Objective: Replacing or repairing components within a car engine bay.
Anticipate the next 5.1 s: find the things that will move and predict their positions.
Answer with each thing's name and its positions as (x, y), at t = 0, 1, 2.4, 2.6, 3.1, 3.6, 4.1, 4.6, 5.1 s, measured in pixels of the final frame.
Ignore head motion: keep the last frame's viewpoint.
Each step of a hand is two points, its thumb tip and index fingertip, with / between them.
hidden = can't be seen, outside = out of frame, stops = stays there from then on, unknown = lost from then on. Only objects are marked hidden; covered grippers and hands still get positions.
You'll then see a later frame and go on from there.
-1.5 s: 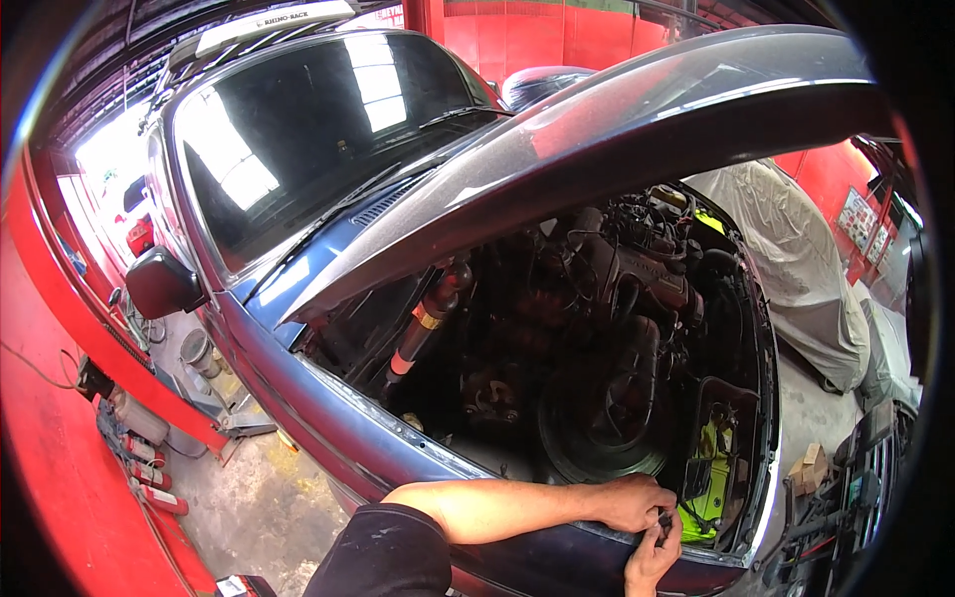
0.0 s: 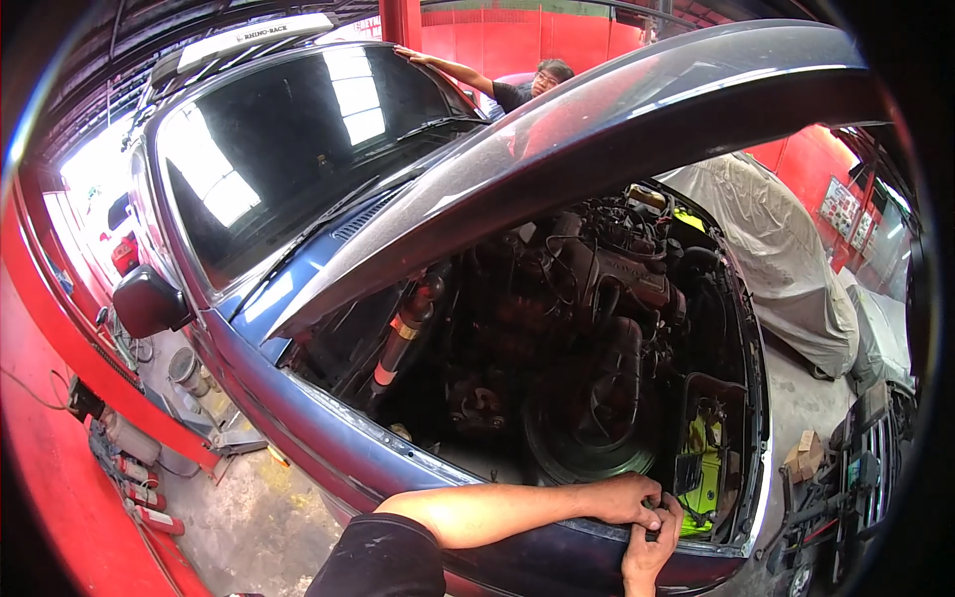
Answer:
left hand: (655, 523)/(652, 504) (650, 497)/(645, 498) (639, 515)/(650, 503) (642, 511)/(653, 499) (644, 506)/(660, 490) (635, 503)/(649, 495) (637, 505)/(646, 498) stops
right hand: (640, 520)/(654, 508) (640, 511)/(647, 499) (668, 516)/(657, 498) (658, 519)/(659, 500) (648, 516)/(657, 502) (641, 519)/(655, 506) (642, 519)/(658, 505) (644, 520)/(656, 504) (651, 516)/(658, 498)

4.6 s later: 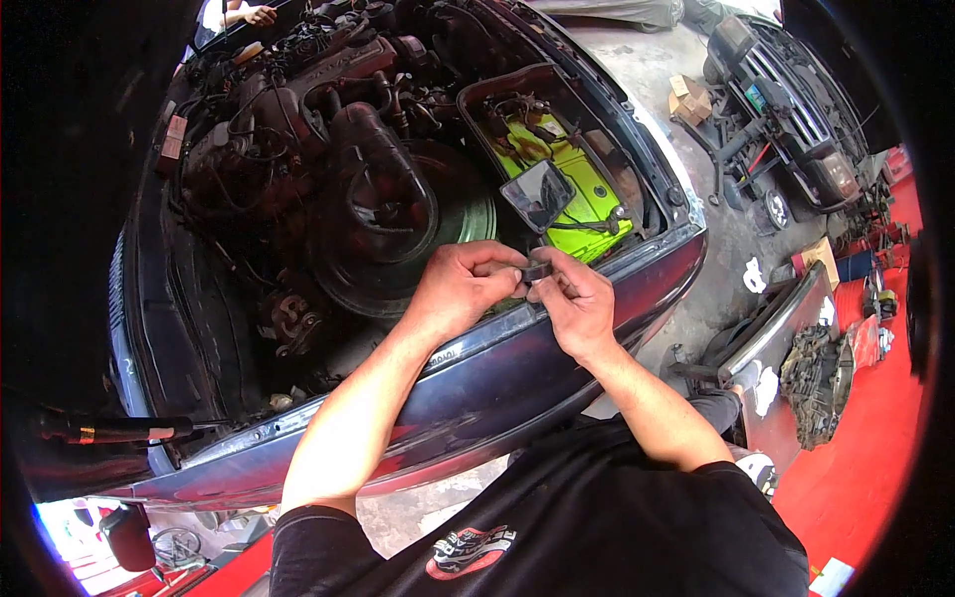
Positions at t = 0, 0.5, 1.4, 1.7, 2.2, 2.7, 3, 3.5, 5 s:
left hand: (511, 276)/(520, 267) (514, 280)/(534, 266) (513, 279)/(521, 265) (516, 272)/(518, 261) (513, 284)/(515, 268) (512, 284)/(515, 270) (516, 285)/(517, 269) (512, 280)/(516, 266) (511, 270)/(510, 251)
right hand: (538, 281)/(536, 254) (542, 270)/(532, 246) (543, 265)/(520, 242) (537, 264)/(523, 232) (534, 270)/(524, 241) (537, 284)/(533, 262) stops

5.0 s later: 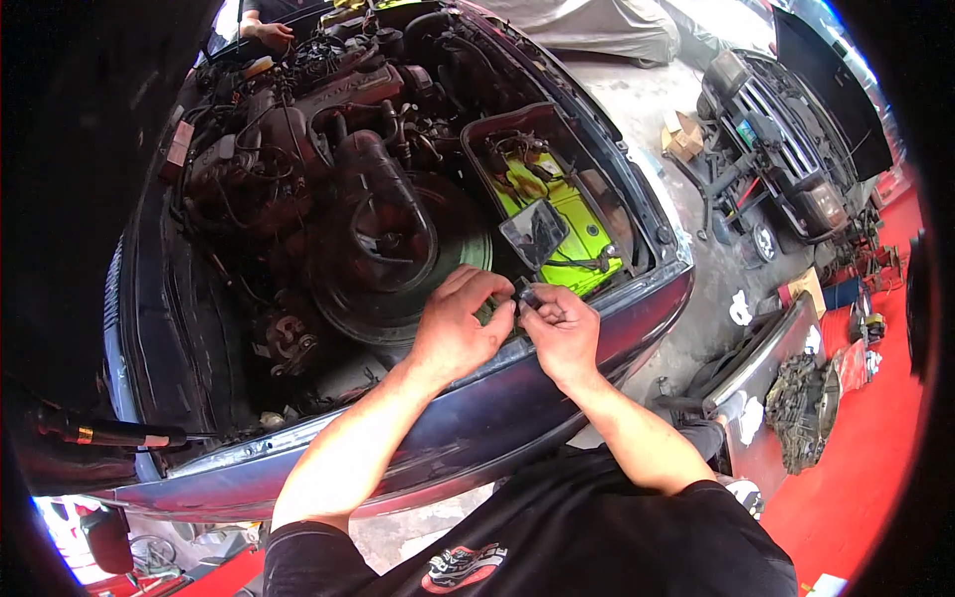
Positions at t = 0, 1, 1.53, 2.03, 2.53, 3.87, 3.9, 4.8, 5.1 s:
roll of black electrical tape: (527, 297) (522, 307) (532, 300) (526, 302) hidden (524, 339) (525, 339) (586, 386) (596, 396)
left hand: (506, 304)/(505, 286) (496, 303)/(508, 260) (496, 304)/(501, 260) (506, 317)/(519, 269) (515, 324)/(517, 268) (534, 369)/(537, 329) (537, 371)/(541, 332) (582, 425)/(599, 382) (594, 396)/(606, 374)
right hand: (523, 309)/(527, 294) (521, 316)/(524, 303) (521, 308)/(529, 287) (524, 309)/(529, 299) (532, 318)/(538, 308) (535, 354)/(565, 306) (539, 354)/(569, 306) (618, 408)/(646, 397) (613, 413)/(644, 399)

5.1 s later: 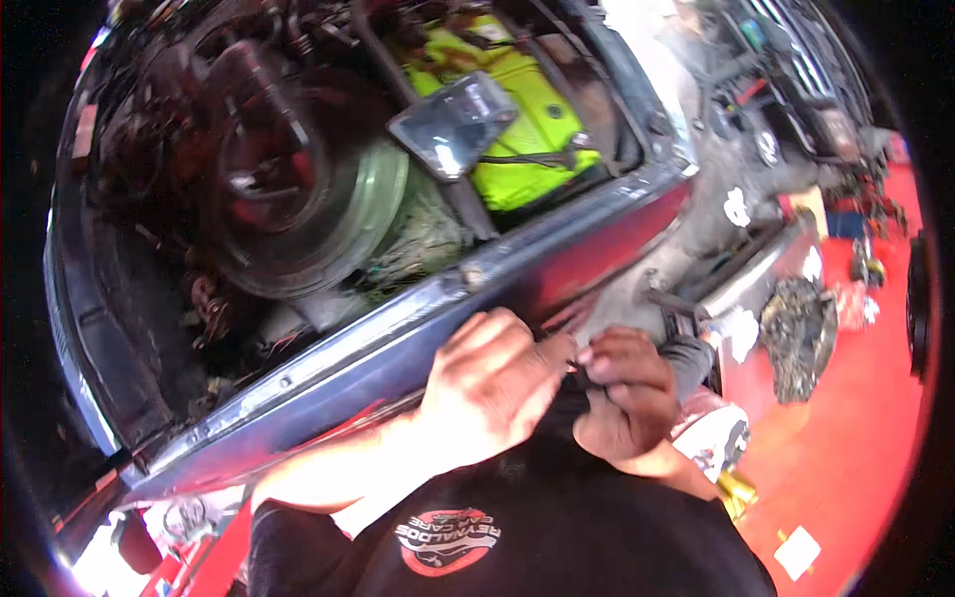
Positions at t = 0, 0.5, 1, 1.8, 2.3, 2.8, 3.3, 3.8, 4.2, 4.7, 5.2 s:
roll of black electrical tape: (547, 367) (578, 389) (573, 397) (547, 369) (536, 359) (560, 366) (547, 415) (575, 459) (557, 430) (557, 417) (435, 333)
small tape-wrapped metal part: hidden (598, 390) (587, 388) (567, 379) (559, 377) (578, 410) (612, 421) (602, 412) (592, 404) (711, 294) (770, 217)
left hand: (546, 365)/(563, 340) (572, 382)/(583, 356) (558, 399)/(569, 363) (534, 390)/(559, 364) (533, 376)/(544, 350) (551, 378)/(563, 350) (569, 442)/(577, 422) (583, 471)/(612, 464) (573, 436)/(590, 423) (542, 398)/(565, 361) (588, 471)/(616, 457)
right hand: (572, 392)/(614, 393) (639, 365)/(673, 337) (569, 380)/(574, 347) (581, 385)/(560, 359) (571, 387)/(561, 394) (600, 405)/(595, 415) (651, 430)/(578, 439) (580, 419)/(590, 408) (560, 412)/(575, 375) (554, 361)/(554, 332) (761, 219)/(757, 218)

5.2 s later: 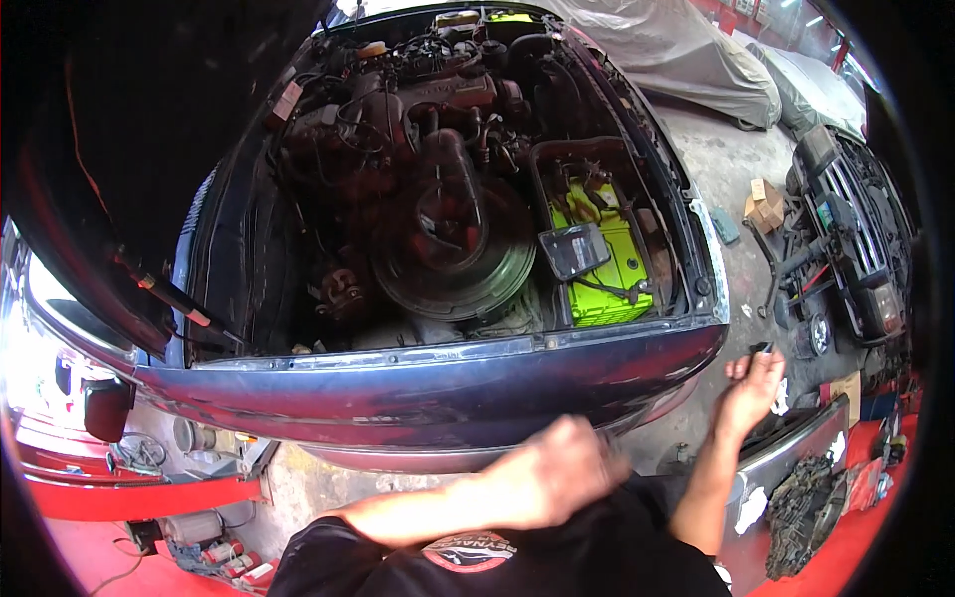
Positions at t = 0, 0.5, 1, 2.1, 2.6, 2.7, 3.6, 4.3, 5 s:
roll of black electrical tape: (528, 347) (485, 303) (452, 271) stops
small tape-wrapped metal part: (761, 348) (632, 414) (598, 396) (592, 408) (585, 409) (582, 410) (593, 428) (586, 432) hidden
left hand: (590, 479)/(614, 460) (459, 282)/(458, 278) (535, 336)/(535, 310) (579, 405)/(588, 393) (579, 433)/(583, 370) (580, 425)/(582, 372) (579, 422)/(591, 403) (556, 438)/(566, 412) (523, 402)/(524, 379)
right hand: (754, 349)/(751, 349) (630, 415)/(634, 415) (601, 395)/(605, 397) (584, 419)/(600, 416) (582, 421)/(598, 415) (584, 422)/(600, 416) (592, 440)/(607, 433) (581, 452)/(598, 430) (570, 389)/(576, 335)

